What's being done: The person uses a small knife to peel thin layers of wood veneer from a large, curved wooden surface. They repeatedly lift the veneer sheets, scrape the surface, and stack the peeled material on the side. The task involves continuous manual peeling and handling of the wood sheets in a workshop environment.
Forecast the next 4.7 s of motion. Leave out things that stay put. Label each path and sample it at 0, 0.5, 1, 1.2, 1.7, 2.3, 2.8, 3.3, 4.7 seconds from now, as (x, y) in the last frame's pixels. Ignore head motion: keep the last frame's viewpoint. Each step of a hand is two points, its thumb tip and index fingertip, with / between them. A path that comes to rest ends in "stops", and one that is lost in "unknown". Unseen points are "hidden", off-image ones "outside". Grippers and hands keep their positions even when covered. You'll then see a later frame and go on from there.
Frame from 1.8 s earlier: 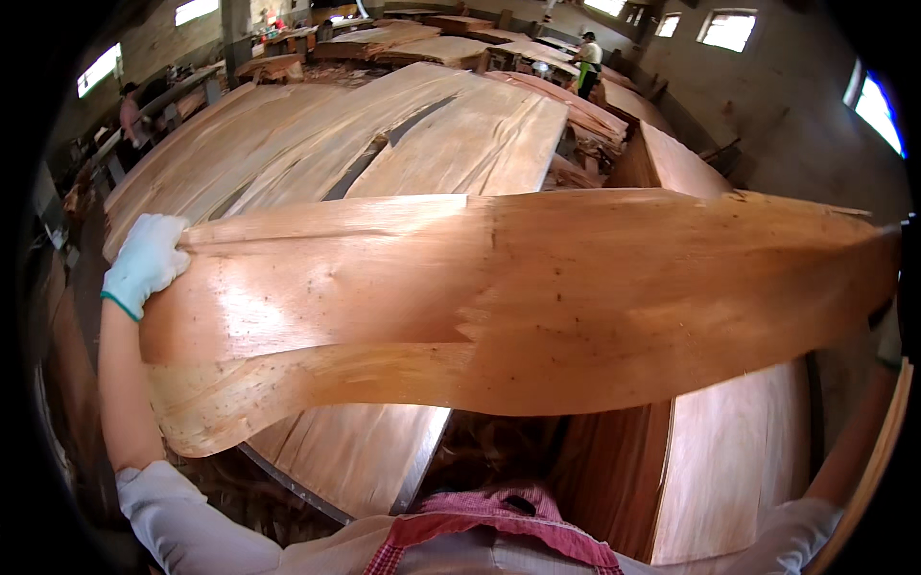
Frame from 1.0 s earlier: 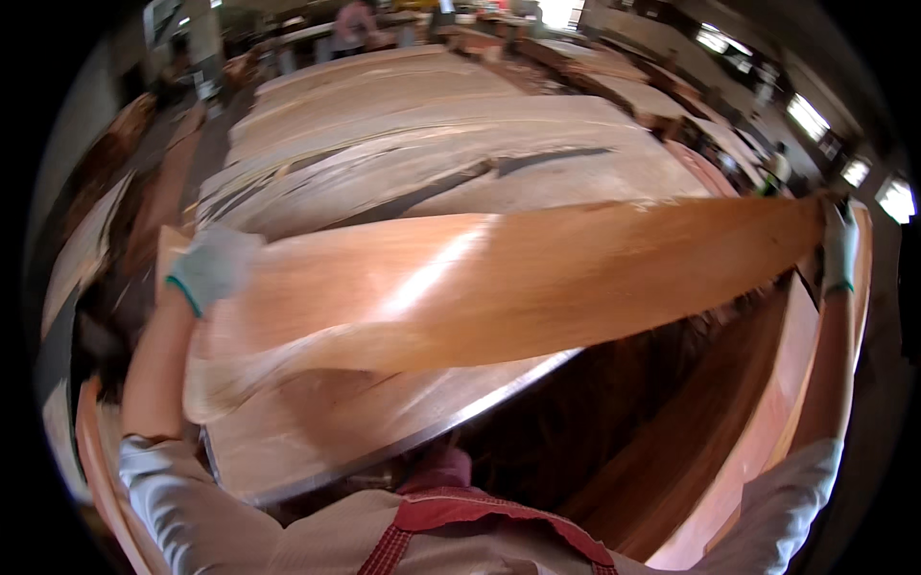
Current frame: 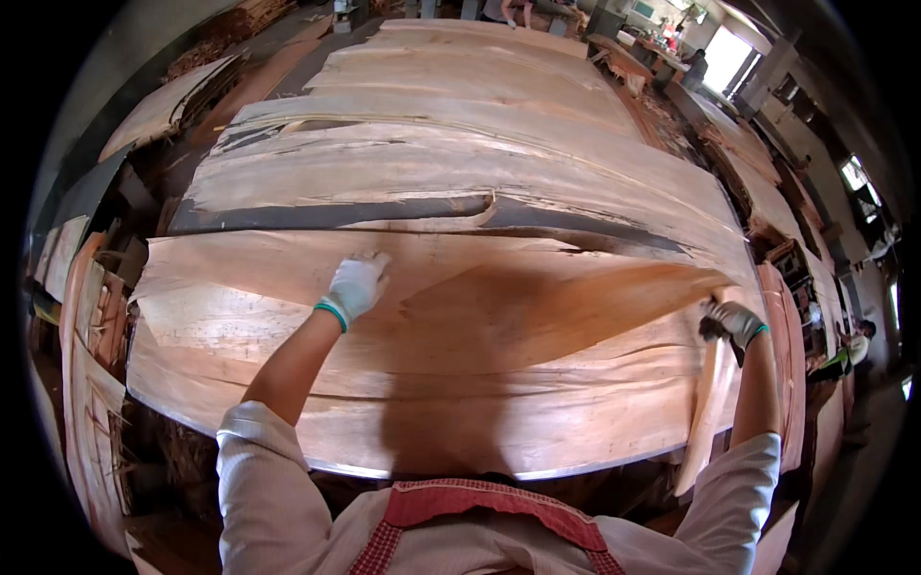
long thin wood veneer sheet: (453, 302) (479, 307) (479, 307) (479, 307) (479, 307) (479, 307) (479, 307) (389, 305) (366, 266)
small black knife: (709, 329) (545, 213) (497, 224) (501, 219) (536, 224) (684, 316) (752, 369) (667, 328) (696, 284)
narrow torn veneer strip: (453, 220) (477, 215) (488, 231) (491, 226) (521, 207) (809, 448) hidden hidden hidden
left hand: (380, 279)/(378, 260) (477, 221)/(472, 214) (473, 226)/(475, 218) (475, 223)/(476, 214) (476, 227)/(477, 218) (457, 215)/(455, 203) (255, 350)/(249, 344) (263, 300)/(262, 308) (248, 354)/(257, 358)
right hand: (706, 295)/(703, 302) (550, 221)/(547, 214) (505, 226)/(504, 218) (502, 222)/(506, 219) (531, 226)/(534, 215) (803, 487)/(812, 487) (738, 369)/(741, 367) (658, 284)/(659, 298) (695, 239)/(693, 250)

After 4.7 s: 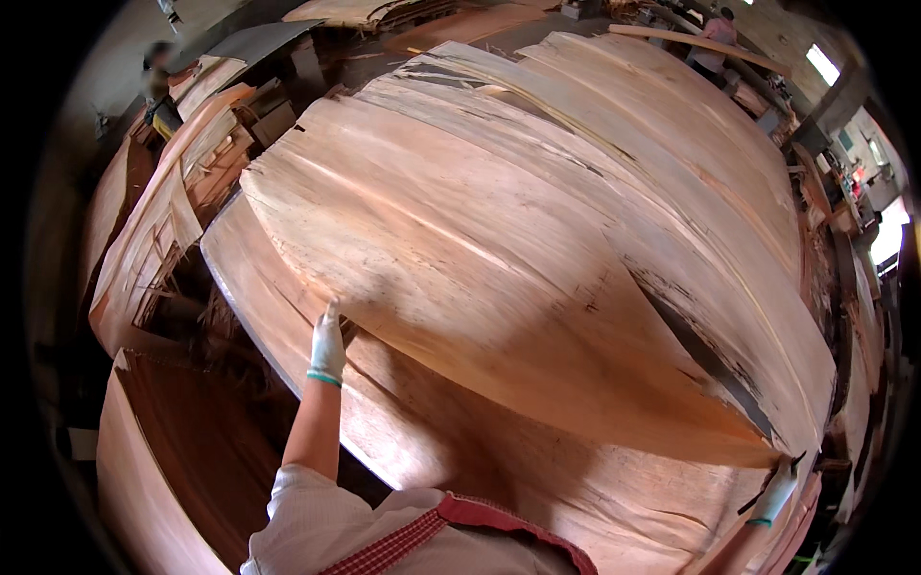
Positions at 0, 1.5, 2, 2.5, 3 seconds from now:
long thin wood veneer sheet: (504, 295) (549, 202) (522, 229) (564, 264) (607, 354)
small black knife: (757, 497) (819, 466) (725, 482) (674, 501) (666, 563)
left hand: (336, 299)/(343, 304) (403, 201)/(392, 201) (396, 226)/(388, 222) (392, 216)/(387, 216) (382, 206)/(388, 212)
right hand: (787, 457)/(779, 465) (853, 430)/(844, 434) (752, 454)/(746, 455) (701, 468)/(696, 466) (685, 541)/(679, 540)

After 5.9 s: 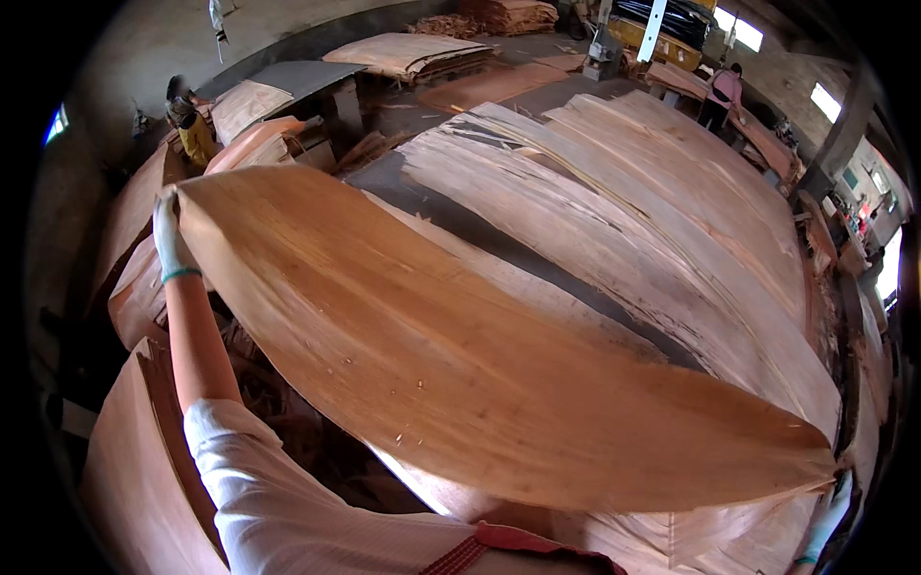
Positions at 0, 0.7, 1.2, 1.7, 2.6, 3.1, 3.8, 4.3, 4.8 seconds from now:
long thin wood veneer sheet: (446, 374) (565, 317) (572, 247) (634, 299) (723, 370) (770, 366) (791, 396) (750, 411) (751, 433)
small black knife: hidden hidden hidden hidden (758, 530) hidden (841, 512) (805, 524) (764, 517)
left hand: (172, 190)/(180, 185) (485, 147)/(482, 145) (534, 171)/(531, 163) (524, 347)/(530, 333) (666, 453)/(666, 441) (719, 411)/(717, 415) (763, 367)/(760, 359) (732, 419)/(725, 416) (716, 427)/(714, 426)

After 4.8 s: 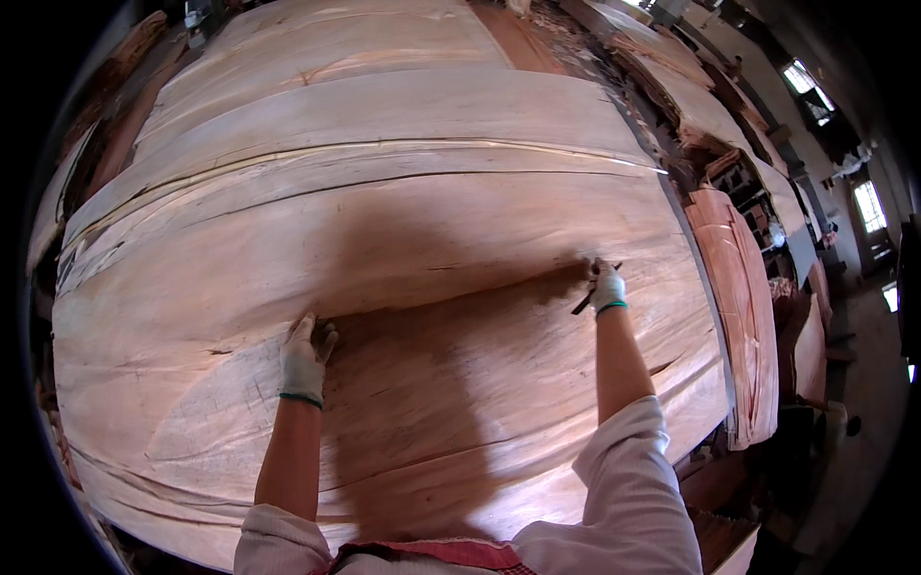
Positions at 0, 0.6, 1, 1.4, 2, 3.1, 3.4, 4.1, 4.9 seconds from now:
long thin wood veneer sheet: (403, 252) (207, 287) (207, 287) (207, 287) (207, 287) (207, 287) (207, 287) (107, 366) (109, 369)
small black knife: (590, 295) (535, 441) (413, 529) outside (126, 538) (76, 435) (77, 434) (79, 459) hidden
left hand: (305, 315)/(311, 312) (298, 446)/(301, 435) (230, 556)/(221, 541) unknown
right hand: (597, 255)/(594, 264) (524, 409)/(511, 403) (377, 507)/(379, 501) outside (129, 545)/(134, 545) (78, 443)/(78, 436) (78, 440)/(78, 435) (76, 452)/(81, 456) unknown

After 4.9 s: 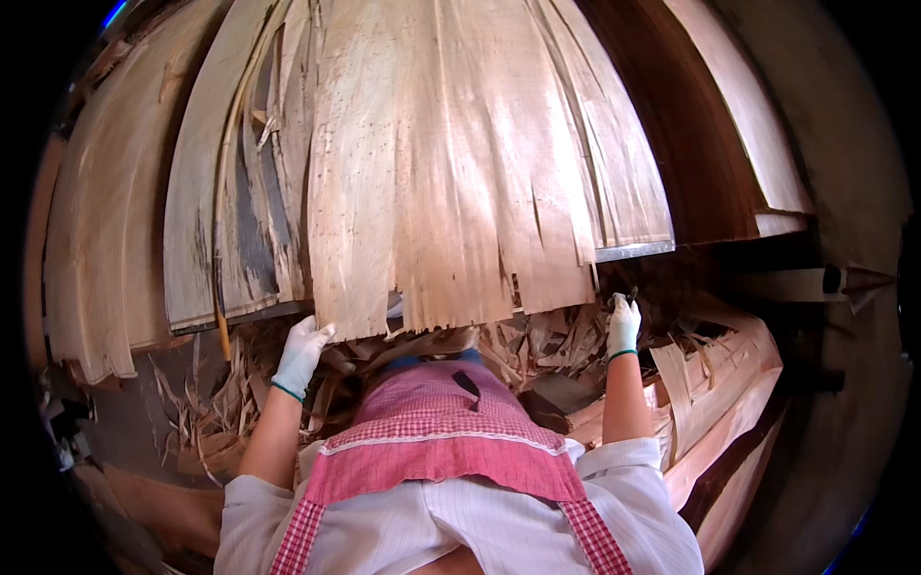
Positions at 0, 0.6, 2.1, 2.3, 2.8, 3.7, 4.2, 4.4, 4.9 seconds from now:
small black knife: (630, 298) (595, 292) (396, 287) (425, 283) (467, 280) (535, 268) (563, 260) (588, 261) (465, 333)
ragged veneer end offcuts: hidden hidden (444, 303) (444, 303) (444, 303) (444, 303) (444, 303) (444, 303) (510, 295)
left hand: (334, 325)/(337, 318) (321, 243)/(316, 220) (390, 266)/(413, 244) (394, 262)/(414, 244) (437, 256)/(454, 240) (527, 246)/(546, 232) (566, 247)/(580, 236) stops
right hand: (621, 296)/(615, 295) (595, 303)/(596, 294) (417, 290)/(420, 287) (444, 289)/(446, 285) (477, 283)/(480, 278) (544, 272)/(547, 269) (577, 271)/(578, 265) (609, 268)/(607, 264) (488, 338)/(487, 334)

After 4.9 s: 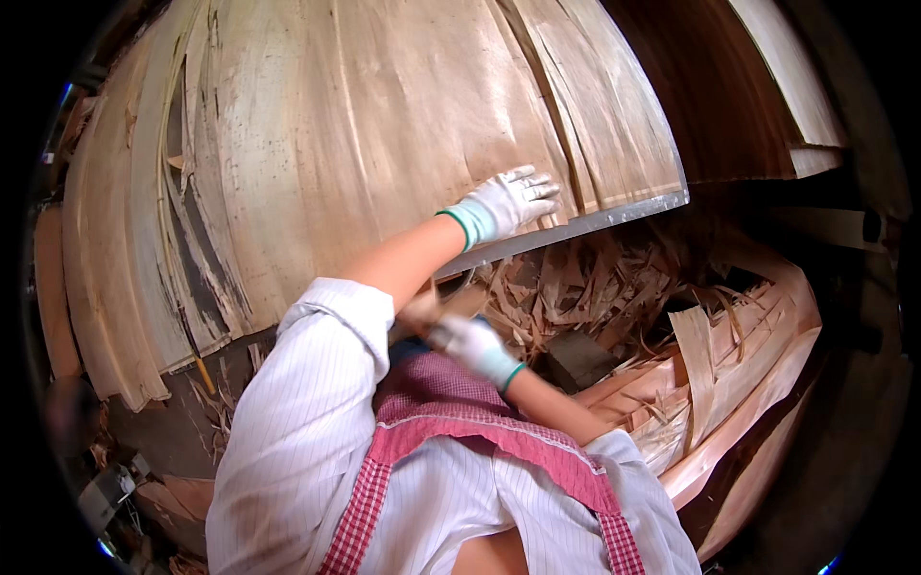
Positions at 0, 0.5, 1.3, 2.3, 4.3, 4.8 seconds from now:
small black knife: (426, 333) (559, 301) (437, 322) (454, 266) (156, 152) (176, 17)
ragged veneer end offcuts: (443, 305) (536, 297) hidden hidden hidden hidden
left hand: (530, 208)/(557, 201) (289, 239)/(291, 216) (210, 377)/(215, 379) (372, 420)/(371, 401) (138, 246)/(139, 248) (122, 110)/(126, 108)
right hand: (451, 337)/(453, 330) (551, 315)/(553, 303) (427, 331)/(442, 331) (445, 276)/(443, 269) (152, 158)/(160, 163) (173, 23)/(180, 23)

